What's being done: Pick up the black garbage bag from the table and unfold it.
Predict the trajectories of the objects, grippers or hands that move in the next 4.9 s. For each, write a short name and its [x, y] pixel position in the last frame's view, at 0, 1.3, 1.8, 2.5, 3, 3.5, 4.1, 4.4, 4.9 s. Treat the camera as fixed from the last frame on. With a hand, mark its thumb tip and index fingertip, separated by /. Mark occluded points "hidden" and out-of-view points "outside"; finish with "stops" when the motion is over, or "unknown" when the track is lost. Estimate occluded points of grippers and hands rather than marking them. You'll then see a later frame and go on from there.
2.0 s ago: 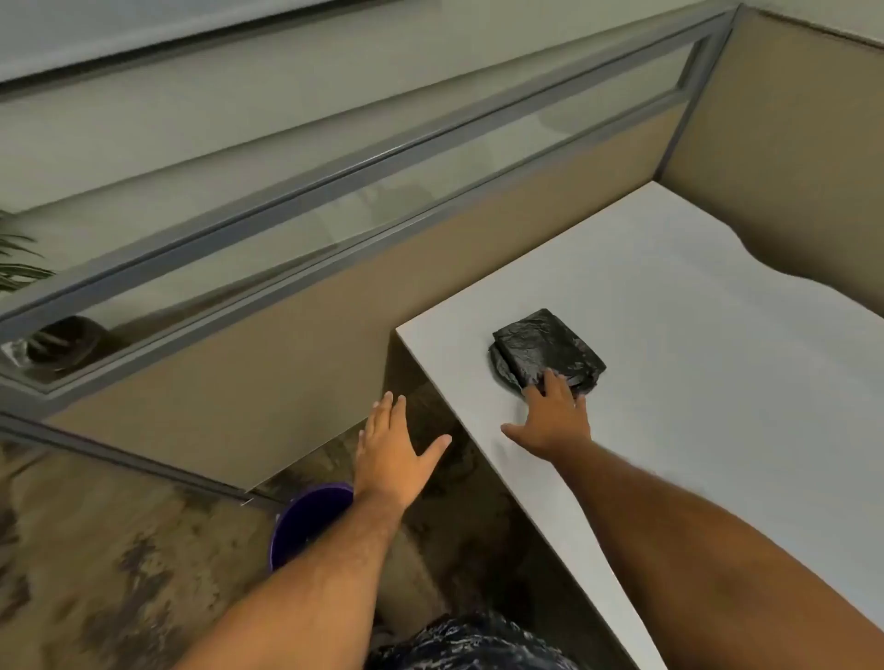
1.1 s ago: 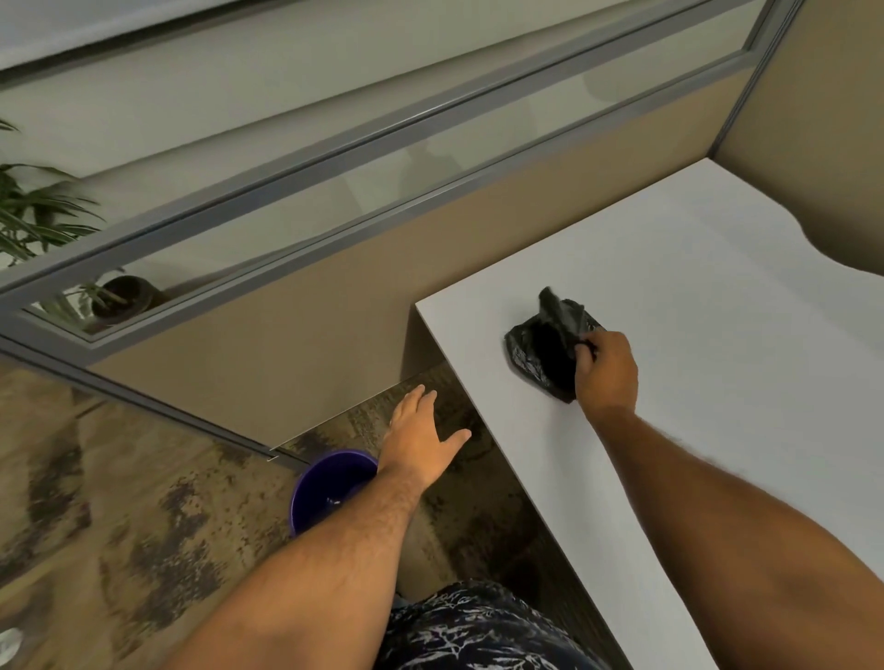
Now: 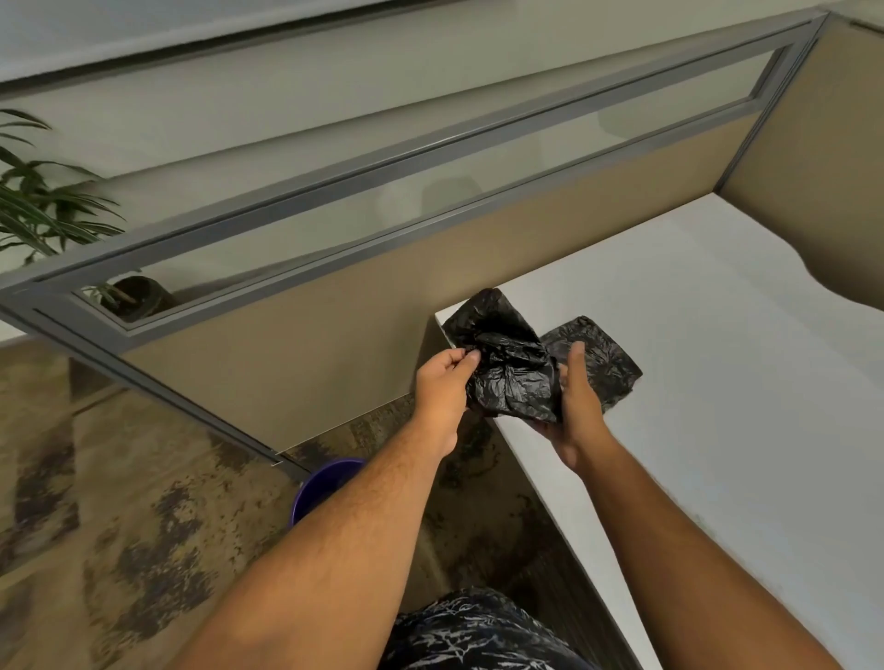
black garbage bag: [506, 362] [360, 413] [346, 474] [300, 547] [276, 466] [272, 440] [254, 476] [234, 521] [242, 528]
left hand: [476, 356]/[481, 360] [319, 365]/[339, 367] [283, 400]/[312, 443] [280, 463]/[281, 487] [257, 439]/[283, 445] [204, 364]/[250, 389] [216, 408]/[229, 414] [179, 472]/[207, 470] [192, 456]/[202, 470]
right hand: [563, 344]/[523, 356] [416, 420]/[401, 419] [416, 450]/[411, 443] [359, 493]/[389, 489] [294, 486]/[291, 489] [349, 478]/[356, 454] [323, 506]/[316, 502] [313, 563]/[318, 540] [330, 543]/[307, 549]

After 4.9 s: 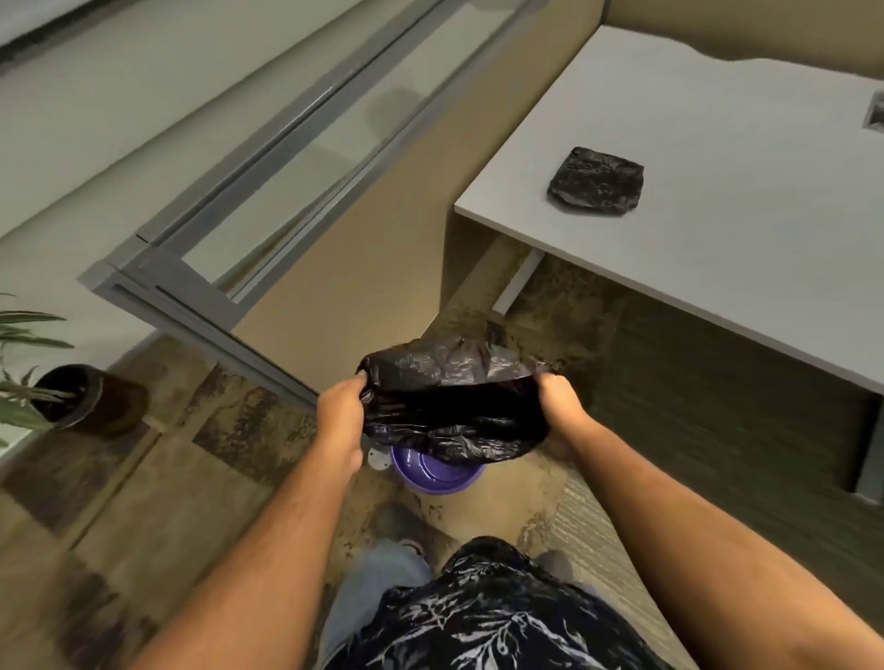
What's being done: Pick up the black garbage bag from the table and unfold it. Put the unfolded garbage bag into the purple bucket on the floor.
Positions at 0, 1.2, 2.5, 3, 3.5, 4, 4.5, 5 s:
black garbage bag: [453, 402] [446, 442] [445, 441] [448, 421] [446, 433] [447, 425] [443, 434] [445, 444]
left hand: [367, 376]/[384, 382] [406, 405]/[419, 416] [395, 420]/[397, 419] [395, 409]/[404, 412] [393, 417]/[399, 417] [396, 407]/[405, 414] [394, 451]/[383, 435] [395, 479]/[391, 481]
right hand: [527, 374]/[514, 387] [505, 430]/[497, 436] [495, 437]/[494, 436] [489, 419]/[492, 425] [492, 430]/[490, 430] [495, 416]/[494, 422] [478, 472]/[490, 453] [485, 482]/[491, 464]

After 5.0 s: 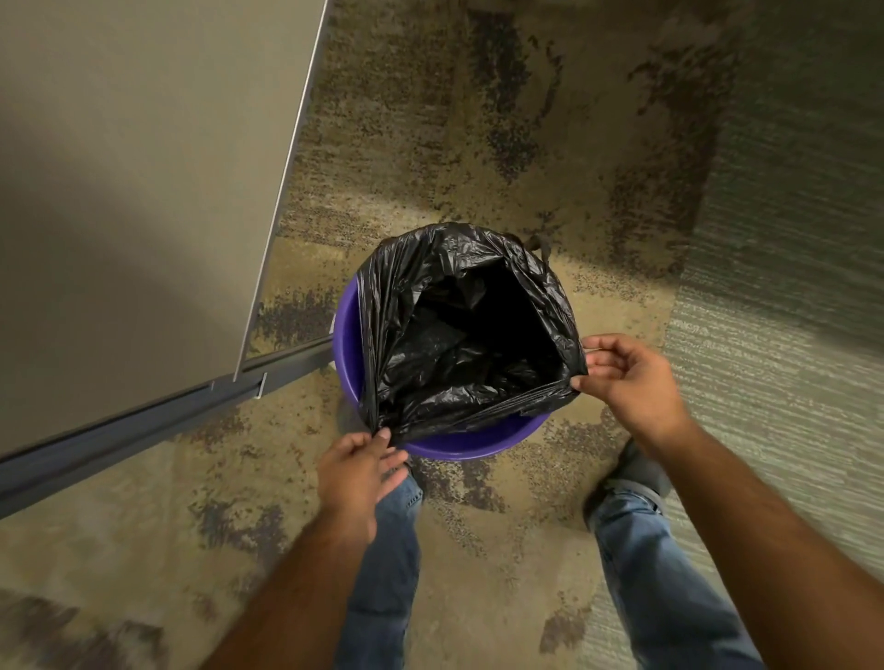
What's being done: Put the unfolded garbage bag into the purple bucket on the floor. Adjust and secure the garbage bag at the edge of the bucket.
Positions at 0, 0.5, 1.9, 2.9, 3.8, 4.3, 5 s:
black garbage bag: [467, 333] [480, 338] [459, 349] [464, 337] [450, 335] stops
left hand: [383, 436]/[378, 442] [389, 438]/[387, 430] [363, 407]/[376, 395] [385, 421]/[397, 436] [413, 451]/[414, 436] [431, 454]/[436, 430] [346, 341]/[332, 328]
right hand: [573, 391]/[579, 352] [564, 411]/[560, 368] [376, 267]/[374, 268] [565, 363]/[599, 379] [546, 400]/[558, 405] [558, 407]/[567, 392] [588, 333]/[577, 323]

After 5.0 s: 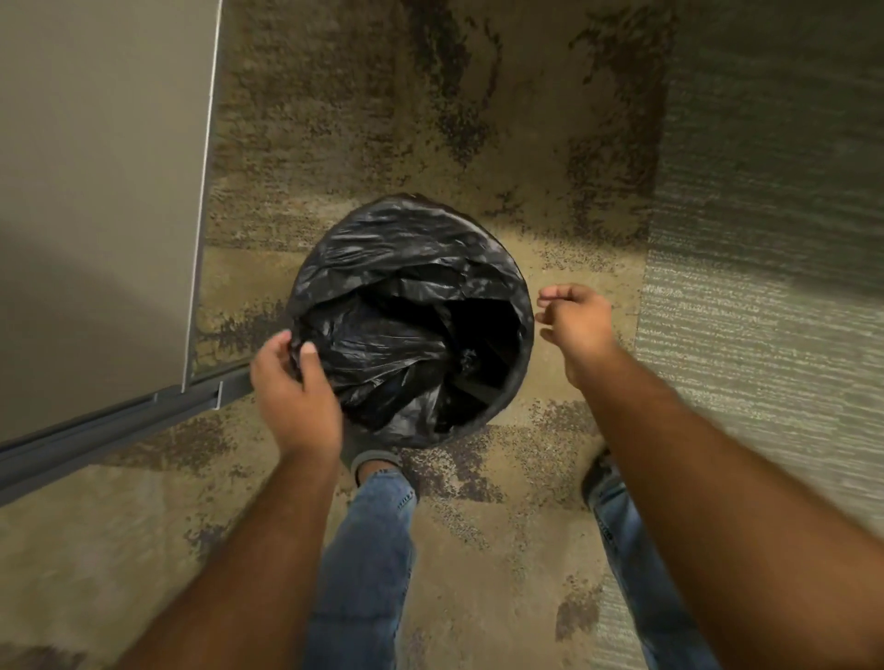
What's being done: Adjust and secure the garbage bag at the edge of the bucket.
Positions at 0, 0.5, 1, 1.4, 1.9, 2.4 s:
black garbage bag: [412, 322] [415, 319] [416, 329] [418, 328] [414, 328] [528, 270]
purple bucket: [412, 327] [412, 327] [412, 327] [418, 330] [413, 331] [526, 274]
left hand: [302, 341]/[290, 330] [347, 213]/[349, 225] [343, 213]/[339, 217] [311, 276]/[304, 261] [298, 358]/[295, 327] [408, 280]/[408, 241]
right hand: [552, 305]/[539, 296] [451, 213]/[457, 221] [469, 220]/[473, 238] [536, 295]/[531, 295] [520, 389]/[534, 344] [642, 328]/[658, 284]

